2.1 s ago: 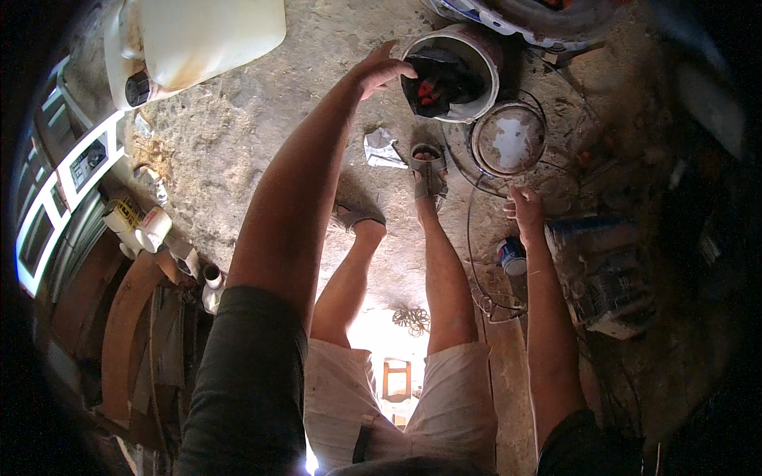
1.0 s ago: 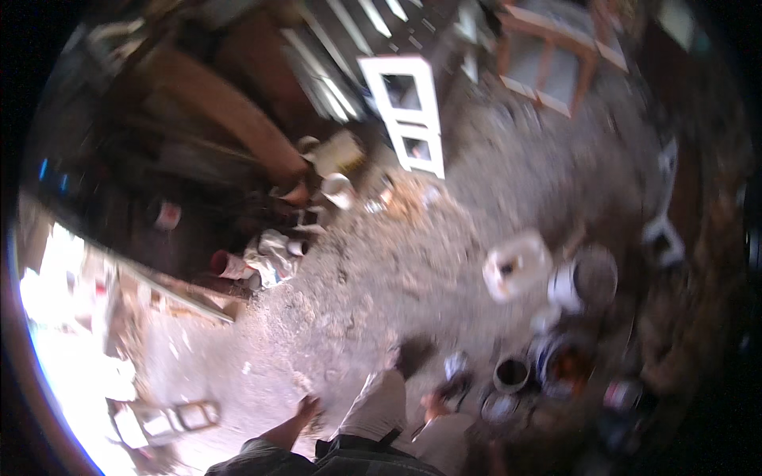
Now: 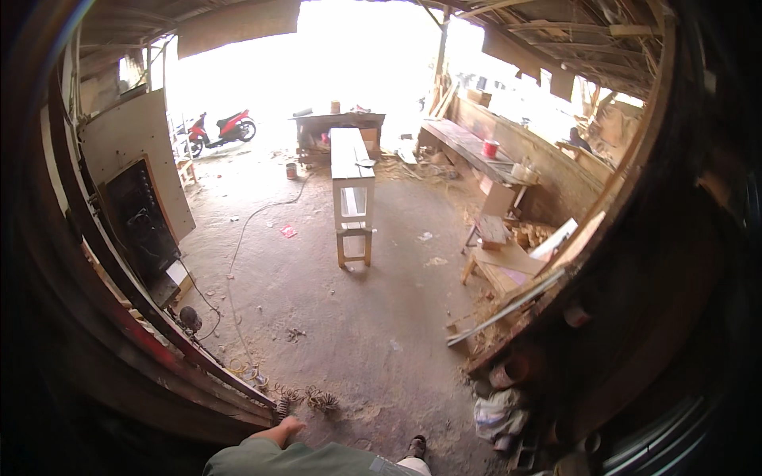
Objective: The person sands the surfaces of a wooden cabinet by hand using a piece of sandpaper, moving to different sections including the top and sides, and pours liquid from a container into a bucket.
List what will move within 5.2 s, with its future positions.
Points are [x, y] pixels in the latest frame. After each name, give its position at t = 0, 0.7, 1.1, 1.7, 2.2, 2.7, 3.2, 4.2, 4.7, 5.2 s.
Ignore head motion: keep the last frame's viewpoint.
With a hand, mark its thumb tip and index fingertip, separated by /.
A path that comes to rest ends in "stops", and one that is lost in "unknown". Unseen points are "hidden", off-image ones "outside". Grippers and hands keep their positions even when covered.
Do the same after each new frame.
piece of sandpaper: [366, 163] [366, 163] [366, 163] [366, 163] [370, 164] [341, 196] [369, 194] [358, 224] [336, 216] [340, 207]
left hand: [307, 426]/[299, 426] [332, 405]/[327, 407] [297, 309]/[295, 311] [307, 260]/[306, 265] [317, 179]/[319, 177] [363, 176]/[375, 172] [361, 169]/[372, 167] stops
right hand: [468, 474]/outside [447, 301]/[452, 306] [404, 286]/[414, 289] [363, 174]/[375, 170] [366, 164]/[373, 161] [342, 196]/[339, 199] [370, 196]/[376, 202] [357, 219]/[361, 226] [336, 212]/[339, 219] [336, 206]/[340, 203]

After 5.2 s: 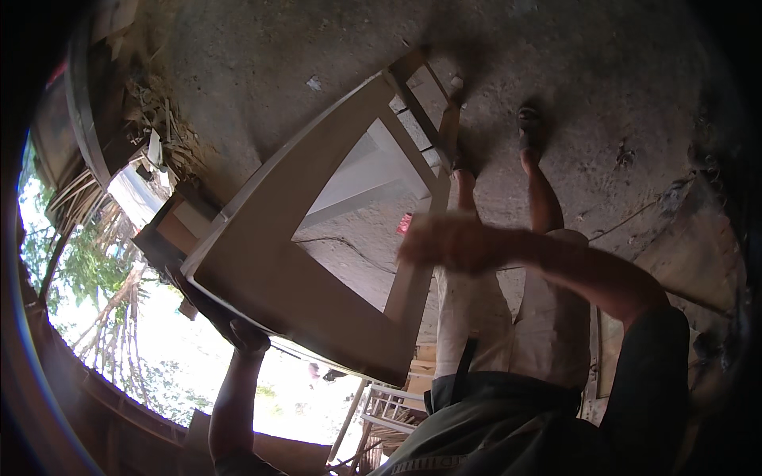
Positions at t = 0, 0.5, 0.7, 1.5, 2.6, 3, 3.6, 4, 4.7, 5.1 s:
piece of sandpaper: [421, 238] [390, 238] [405, 155] [420, 177] [355, 172] [356, 199] [356, 37] [283, 175] [326, 116] [338, 109]
right hand: [432, 253]/[405, 244] [427, 246]/[392, 243] [438, 185]/[410, 183] [438, 172]/[411, 170] [393, 124]/[352, 148] [380, 128]/[352, 146] [370, 82]/[367, 83] [325, 202]/[275, 190] [344, 162]/[330, 143] [351, 125]/[356, 115]

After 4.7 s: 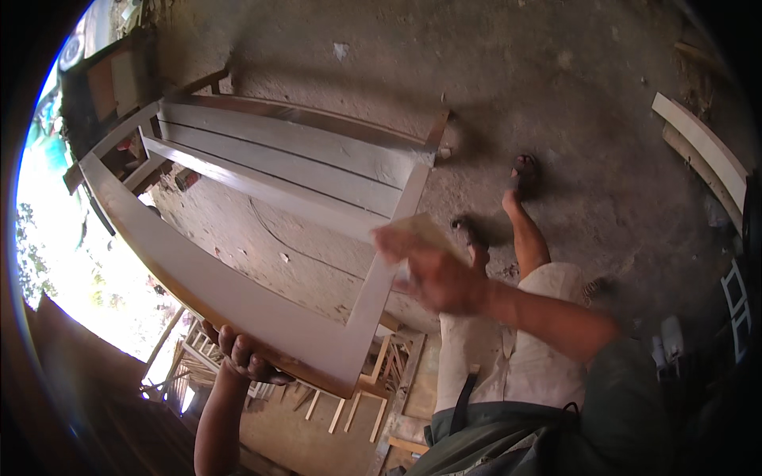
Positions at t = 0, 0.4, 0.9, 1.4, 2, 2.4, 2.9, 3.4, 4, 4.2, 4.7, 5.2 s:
piece of sandpaper: [417, 238] [425, 227] [390, 348] [437, 187] [400, 286] [391, 202] [436, 179] [430, 187] [431, 187] [428, 191] [412, 220] [190, 270]
left hand: [290, 378]/[255, 350] [297, 385]/[265, 359] [311, 376]/[306, 365] [286, 384]/[238, 333] [226, 359]/[180, 301] [224, 352]/[178, 294] unknown
right hand: [397, 267]/[389, 234] [409, 226]/[410, 207] [405, 376]/[368, 345] [430, 211]/[414, 184] [386, 275]/[402, 280] [387, 229]/[397, 232] [412, 225]/[426, 210] [406, 198]/[421, 186] [407, 226]/[421, 221] [405, 245]/[421, 235] [398, 260]/[411, 244] [190, 305]/[173, 245]

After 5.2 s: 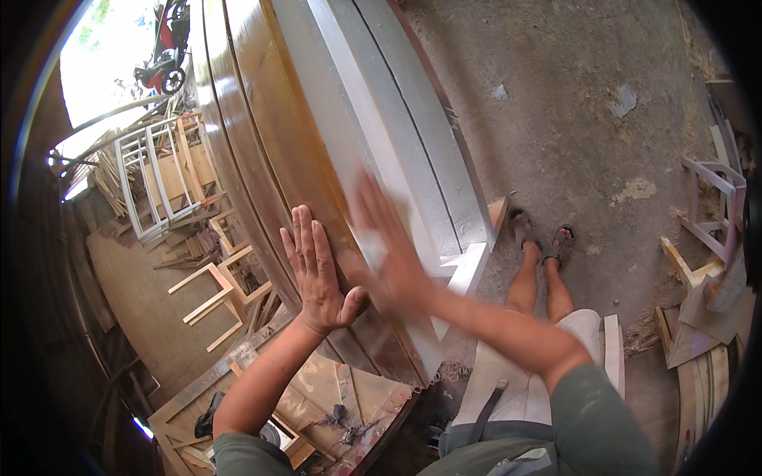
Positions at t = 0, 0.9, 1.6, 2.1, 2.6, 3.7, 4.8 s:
piece of sandpaper: [376, 232] [432, 366] [390, 264] [411, 351] [417, 360] [333, 168] outside
right hand: [343, 257]/[358, 179] [403, 388]/[411, 333] [359, 306]/[365, 226] [385, 367]/[393, 302] [393, 373]/[399, 310] [331, 216]/[315, 145] [260, 27]/outside

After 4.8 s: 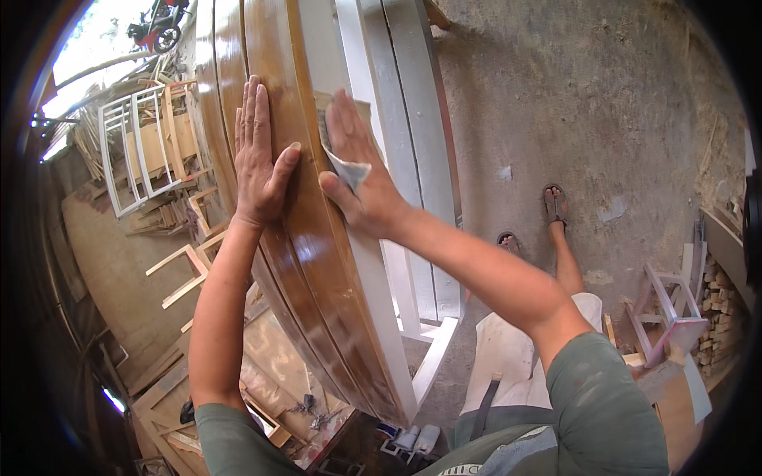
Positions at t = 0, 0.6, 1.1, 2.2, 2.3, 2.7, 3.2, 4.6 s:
piece of sandpaper: [339, 145] [357, 242] [323, 187] [349, 275] [341, 260] [327, 153] [290, 47] outside
right hand: [320, 213]/[333, 136] [338, 297]/[348, 224] [311, 223]/[310, 152] [333, 313]/[338, 238] [323, 283]/[330, 201] [300, 196]/[326, 105] [275, 88]/[292, 16] outside

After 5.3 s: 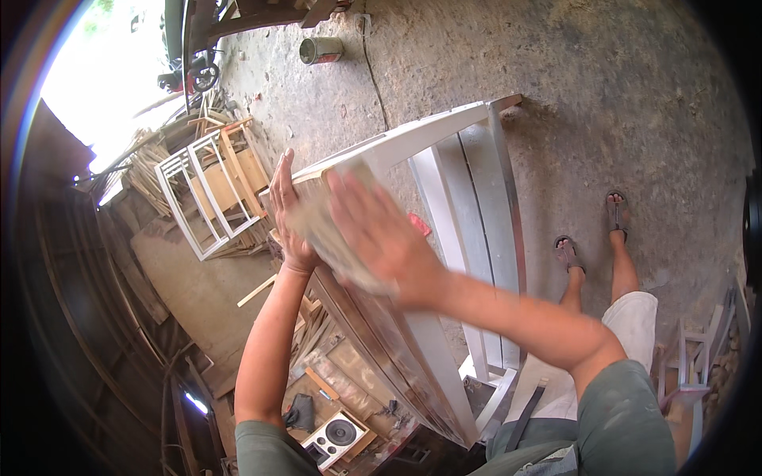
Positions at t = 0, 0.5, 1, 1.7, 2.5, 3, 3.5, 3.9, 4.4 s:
piece of sandpaper: [333, 226] [330, 202] [358, 243] [380, 271] [402, 294] [381, 223] [377, 220] [374, 220] [322, 149]
right hand: [358, 282]/[340, 220] [353, 269]/[337, 205] [374, 286]/[353, 233] [385, 300]/[379, 248] [399, 303]/[396, 258] [385, 262]/[379, 204] [403, 268]/[388, 214] [406, 272]/[389, 214] [319, 194]/[325, 112]

